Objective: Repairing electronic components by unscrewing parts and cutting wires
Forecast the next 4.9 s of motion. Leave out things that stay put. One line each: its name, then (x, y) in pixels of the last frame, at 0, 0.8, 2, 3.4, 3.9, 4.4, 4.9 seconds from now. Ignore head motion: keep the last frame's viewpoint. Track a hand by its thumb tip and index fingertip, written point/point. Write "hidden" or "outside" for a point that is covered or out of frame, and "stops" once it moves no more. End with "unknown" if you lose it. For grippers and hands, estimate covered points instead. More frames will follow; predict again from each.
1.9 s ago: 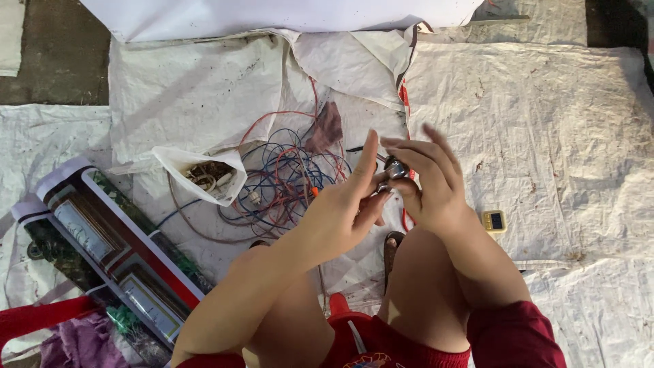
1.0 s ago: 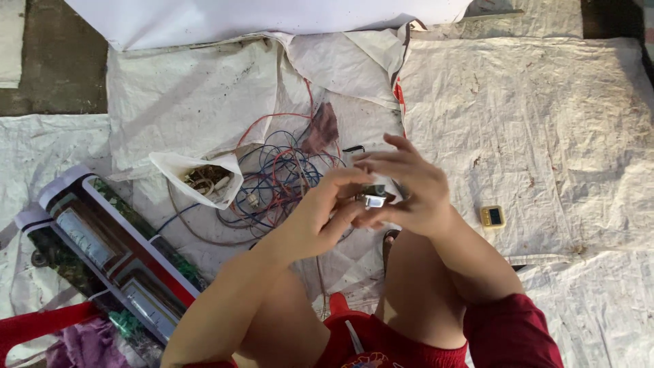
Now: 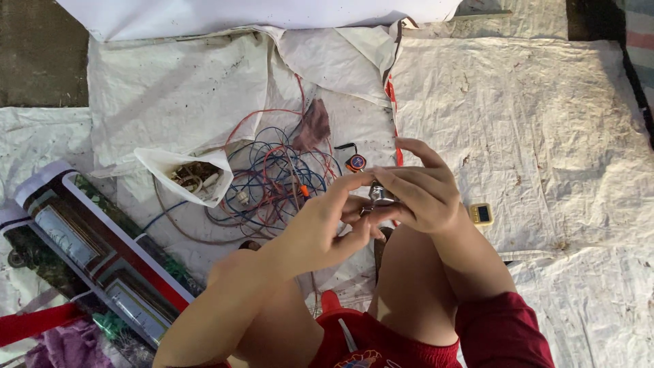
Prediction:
small chrome metal component: (379, 194) (379, 204) (371, 195) (385, 206) (387, 205) (373, 198) (380, 219)
left hand: (370, 226)/(379, 178) (357, 208)/(373, 187) (364, 200)/(371, 161) (372, 203)/(390, 182) (361, 202)/(393, 177) (363, 217)/(409, 186) (352, 215)/(389, 175)
right hand: (369, 224)/(377, 176) (372, 239)/(373, 188) (367, 224)/(383, 174) (382, 221)/(391, 192) (380, 221)/(392, 192) (366, 233)/(378, 201) (369, 232)/(390, 215)

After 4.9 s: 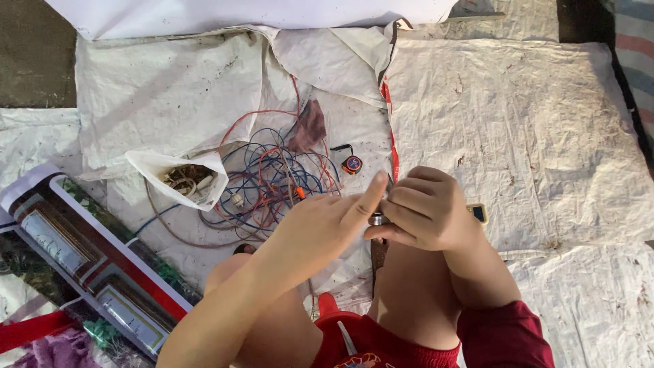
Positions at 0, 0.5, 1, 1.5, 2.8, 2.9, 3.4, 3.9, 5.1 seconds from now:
small chrome metal component: (377, 218) (391, 216) (385, 208) (375, 200) (368, 178) (368, 176) (366, 170) (349, 169) (352, 164)
left hand: (348, 214)/(387, 173) (372, 228)/(382, 204) (371, 208)/(375, 202) (356, 190)/(361, 189) (345, 166)/(350, 191) (344, 165)/(350, 188) (342, 159)/(355, 183) (323, 146)/(331, 193) (343, 129)/(333, 171)
right hand: (366, 231)/(386, 213) (397, 261)/(406, 214) (400, 246)/(395, 208) (387, 213)/(380, 200) (370, 156)/(372, 181) (369, 156)/(370, 181) (361, 147)/(356, 170) (358, 146)/(350, 172) (348, 128)/(349, 156)

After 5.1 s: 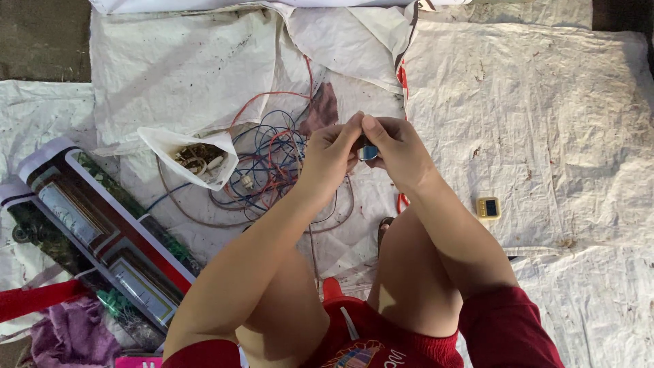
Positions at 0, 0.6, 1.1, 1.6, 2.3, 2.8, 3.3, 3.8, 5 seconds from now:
small chrome metal component: (367, 151) (370, 146) (358, 160) (362, 141) (354, 126) (358, 137) (363, 128) (364, 134) (351, 110)
left hand: (360, 114)/(347, 158) (359, 116)/(361, 157) (357, 122)/(349, 175) (324, 120)/(355, 117) (348, 129)/(354, 117) (351, 123)/(358, 115) (357, 132)/(365, 111) (368, 150)/(370, 101) (348, 111)/(355, 93)
right hand: (365, 113)/(363, 143) (390, 104)/(379, 133) (373, 158)/(369, 137) (388, 140)/(384, 132) (364, 148)/(377, 125) (375, 135)/(372, 132) (381, 133)/(379, 133) (381, 143)/(383, 140) (360, 108)/(362, 110)

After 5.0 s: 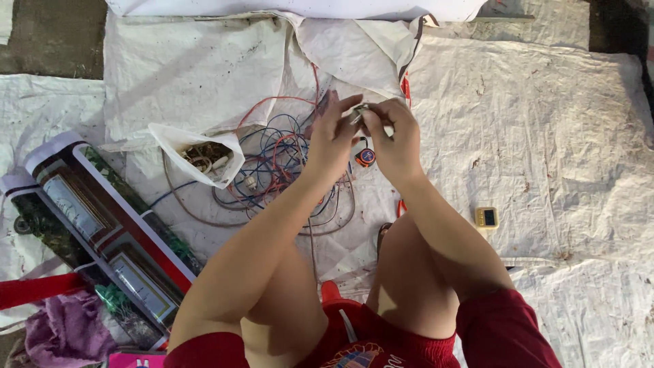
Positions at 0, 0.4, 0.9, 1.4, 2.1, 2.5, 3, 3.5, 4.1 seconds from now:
small chrome metal component: (359, 113) (377, 118) (381, 132) (382, 140) (360, 121) (362, 134) (355, 145) (349, 136) (351, 137)
left hand: (355, 115)/(362, 98) (365, 138)/(366, 112) (369, 146)/(367, 140) (367, 148)/(375, 171) (328, 118)/(357, 136) (346, 130)/(369, 157) (342, 128)/(332, 169) (336, 112)/(325, 150) (345, 115)/(343, 151)
right hand: (368, 112)/(369, 115) (384, 120)/(395, 113) (392, 123)/(394, 124) (390, 139)/(394, 137) (364, 153)/(373, 116) (377, 142)/(384, 135) (363, 147)/(364, 127) (356, 156)/(362, 122) (366, 132)/(371, 136)

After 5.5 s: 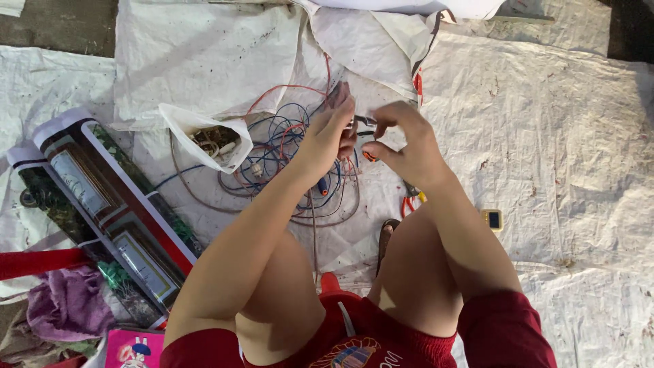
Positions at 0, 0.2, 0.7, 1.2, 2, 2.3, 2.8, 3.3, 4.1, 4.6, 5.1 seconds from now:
small chrome metal component: (361, 122) (365, 130) (363, 130) (371, 142) (199, 132) hidden hidden hidden hidden hidden hidden
white plastic bag of parts: (211, 138) (211, 138) (211, 138) (211, 138) (211, 138) (211, 142) (217, 146) (194, 143) (165, 173) stops
left hand: (352, 99)/(342, 135) (360, 108)/(349, 147) (357, 103)/(344, 135) (363, 121)/(338, 160) (197, 144)/(198, 139) (222, 143)/(219, 143) (210, 145)/(189, 149) (171, 185)/(169, 189) (236, 182)/(231, 180) (249, 207)/(244, 205) (262, 183)/(257, 185)
right hand: (362, 143)/(375, 108) (374, 124)/(376, 136) (369, 134)/(375, 121) (374, 131)/(385, 150) (352, 133)/(348, 138) (324, 143)/(316, 127) (329, 147)/(321, 123) (339, 151)/(331, 132) (409, 99)/(394, 81) (413, 218)/(423, 219) (423, 237)/(438, 226)

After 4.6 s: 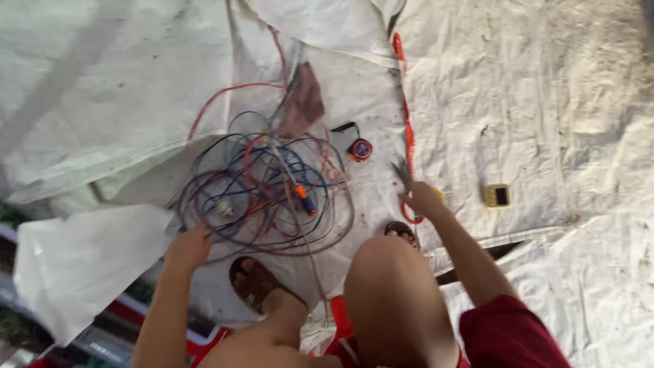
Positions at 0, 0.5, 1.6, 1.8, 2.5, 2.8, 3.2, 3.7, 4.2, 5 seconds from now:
scissors with red and yellow handles: (414, 190) (409, 179) (405, 186) (408, 190) (405, 197) (406, 194) (422, 186) (613, 327) outside outside
gray electrical cable: (284, 177) (284, 177) (284, 177) (284, 177) (274, 167) (271, 155) (239, 162) hidden hidden hidden
left hand: (212, 239)/(204, 235) (219, 214)/(212, 216) (244, 196)/(233, 201) (262, 176)/(256, 175) (282, 163)/(274, 167) (275, 142)/(273, 152) (223, 123)/(232, 109) (169, 265)/(177, 177) unknown
right hand: (400, 196)/(410, 191) (409, 204)/(423, 188) (391, 202)/(393, 196) (393, 207)/(398, 201) (404, 211)/(403, 210) (402, 210)/(403, 209) (400, 199)/(405, 194) (477, 228)/(465, 171) (383, 244)/(406, 200) (381, 282)/(405, 217)

